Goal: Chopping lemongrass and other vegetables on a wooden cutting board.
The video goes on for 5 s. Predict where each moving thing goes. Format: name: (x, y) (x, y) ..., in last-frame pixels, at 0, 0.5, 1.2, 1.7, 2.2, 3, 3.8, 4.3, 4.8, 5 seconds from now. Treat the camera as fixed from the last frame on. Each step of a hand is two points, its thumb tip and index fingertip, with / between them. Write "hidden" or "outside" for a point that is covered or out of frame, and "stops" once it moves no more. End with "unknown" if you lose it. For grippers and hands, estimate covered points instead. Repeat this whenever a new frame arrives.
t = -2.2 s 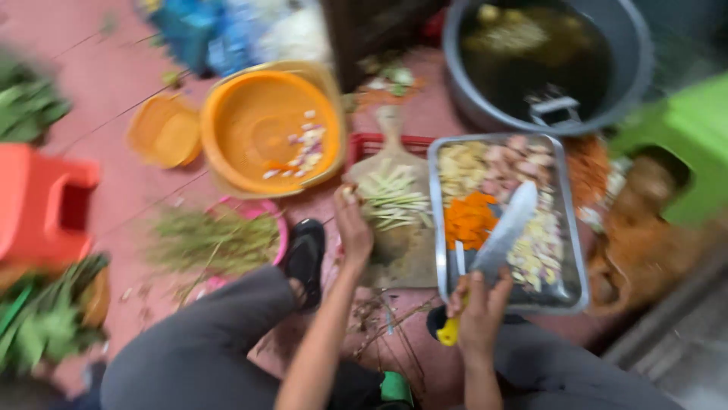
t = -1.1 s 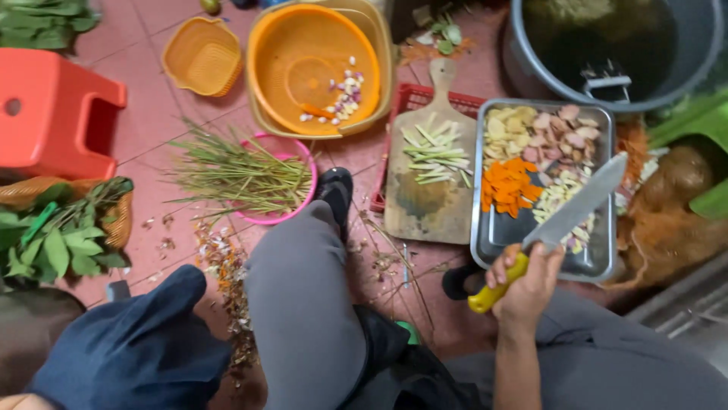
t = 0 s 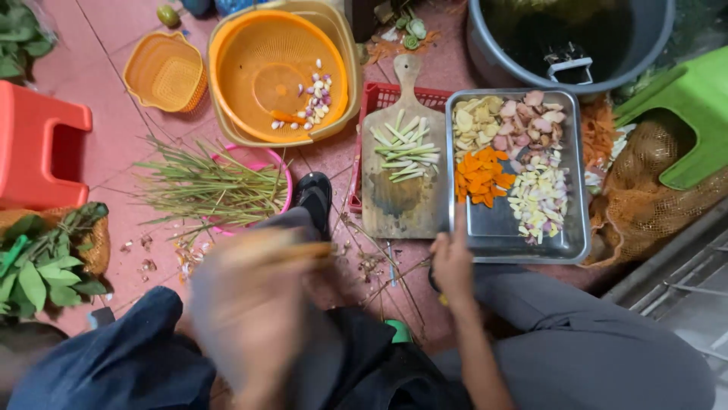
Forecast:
yellow-handled kitchen knife: (450, 228) (406, 222) (395, 214) (398, 226) (398, 217) (400, 221) (398, 219) (388, 204) (401, 220) (394, 214)
left hand: (315, 250)/(305, 217) (377, 195)/(377, 187) stops
right hand: (445, 233)/(468, 206) (406, 239)/(416, 228) (406, 236)/(408, 234) (403, 243)/(409, 239) (408, 240)/(411, 241) (408, 246)/(411, 246) (406, 243)/(409, 242) (395, 225)/(397, 224) (405, 239)/(410, 241) (405, 235)/(407, 234)

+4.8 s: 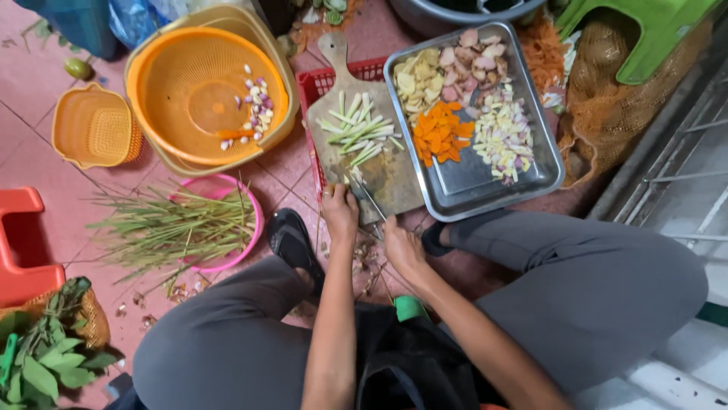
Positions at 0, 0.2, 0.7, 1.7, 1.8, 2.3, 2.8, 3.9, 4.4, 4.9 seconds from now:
yellow-handled kitchen knife: (377, 208) (368, 205) (374, 210) (371, 210) (373, 201) (367, 210) (358, 197) (376, 206) (370, 206) (367, 210)
short pale lemongrass stalk: hidden hidden hidden hidden hidden hidden hidden (340, 161) (345, 181) (345, 182)
left hand: (347, 189)/(346, 185) (347, 189)/(347, 183) (346, 189)/(344, 186) (345, 190)/(343, 186) (344, 192)/(342, 188) (344, 191)/(342, 187) (347, 193)/(344, 188) (345, 174)/(342, 163) (350, 195)/(349, 189) (348, 194)/(346, 192)
right hand: (387, 227)/(393, 226) (385, 223)/(387, 221) (389, 235)/(392, 230) (385, 232)/(389, 229) (383, 227)/(389, 227) (379, 229)/(386, 229) (376, 220)/(377, 218) (385, 227)/(391, 226) stops

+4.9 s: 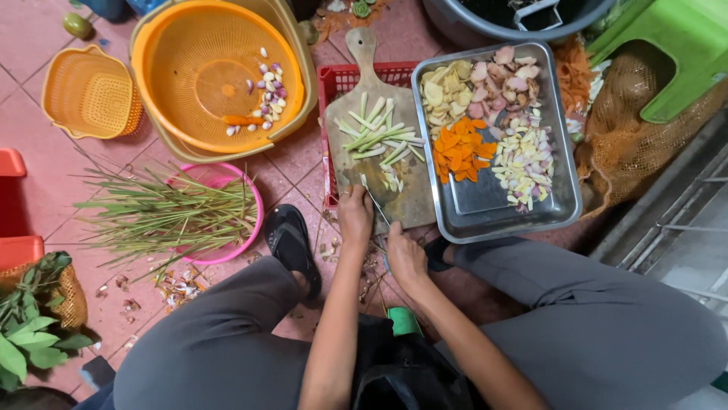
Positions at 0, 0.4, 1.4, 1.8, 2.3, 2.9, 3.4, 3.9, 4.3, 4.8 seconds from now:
yellow-handled kitchen knife: (381, 213) (383, 215) (383, 210) (383, 203) (380, 204) (383, 209) (392, 213) (394, 203) (385, 210) (380, 203)
short pale lemongrass stalk: hidden hidden hidden hidden hidden hidden hidden (366, 168) (365, 182) (365, 183)
left hand: (365, 195)/(364, 192) (364, 194)/(364, 190) (366, 196)/(365, 190) (366, 197)/(367, 190) (365, 197)/(365, 193) (367, 197)/(366, 192) (379, 154)/(379, 147) (374, 174)/(364, 159) (367, 192)/(365, 186) (366, 193)/(364, 189)

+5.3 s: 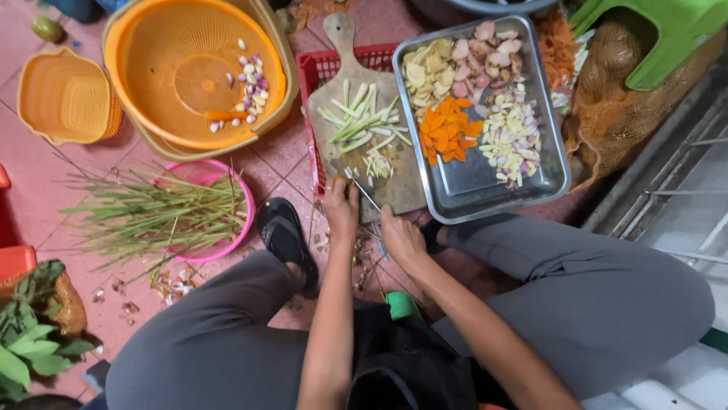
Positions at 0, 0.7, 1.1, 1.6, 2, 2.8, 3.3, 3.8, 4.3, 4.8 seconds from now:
left hand: (352, 187)/(348, 183) (351, 189)/(349, 185) (353, 190)/(350, 188) (352, 190)/(350, 186) (352, 192)/(351, 187) (351, 191)/(349, 186) (355, 190)/(352, 187) (359, 159)/(356, 155) (401, 159)/(399, 146) (361, 189)/(358, 180)
right hand: (388, 221)/(390, 218) (389, 223)/(395, 221) (380, 215)/(382, 212) (388, 226)/(391, 224) (385, 218)/(387, 215) (388, 225)/(394, 224) (382, 223)/(390, 222) (371, 231)/(377, 226) (370, 228)/(375, 222) (390, 222)/(400, 222)

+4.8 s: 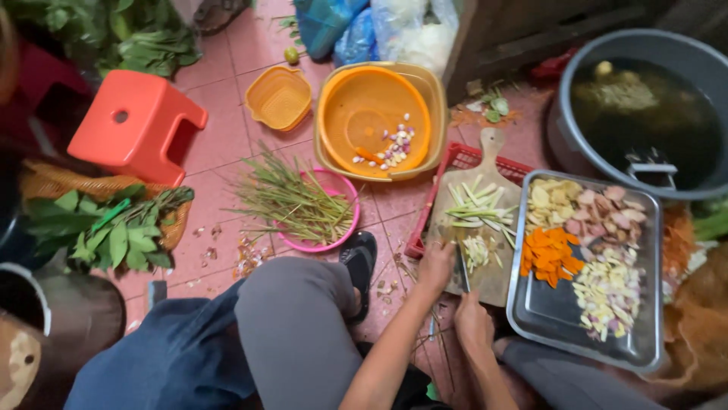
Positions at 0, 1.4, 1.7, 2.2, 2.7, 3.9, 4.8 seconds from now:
yellow-handled kitchen knife: (463, 274) (462, 257) (463, 265) (452, 264) (453, 265) (456, 271) hidden
left hand: (450, 252)/(451, 244) (449, 247)/(452, 243) (449, 234)/(449, 234) (443, 246)/(446, 240) (440, 240)/(442, 235) (449, 247)/(447, 242) (483, 229)/(480, 227)
right hand: (463, 293)/(470, 298) (463, 282)/(469, 285) (468, 291)/(473, 294) (454, 287)/(459, 287) (452, 284)/(459, 287) (455, 293)/(462, 298) (452, 295)/(459, 302)

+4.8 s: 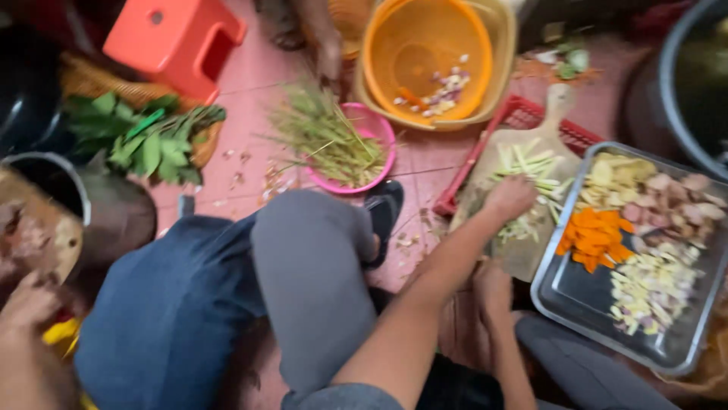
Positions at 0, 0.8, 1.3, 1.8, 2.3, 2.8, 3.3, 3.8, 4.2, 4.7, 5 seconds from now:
left hand: (528, 198)/(524, 195) (492, 204)/(495, 199) (486, 205)/(491, 200) stops
right hand: (478, 260)/(483, 268) (493, 255)/(498, 257) (490, 241)/(492, 242) (488, 261)/(492, 259) (483, 256)/(489, 256) (486, 252)/(491, 252) (493, 255)/(497, 257) (487, 240)/(490, 241) (488, 257)/(492, 258) (487, 253)/(490, 253) (491, 261)/(496, 264)

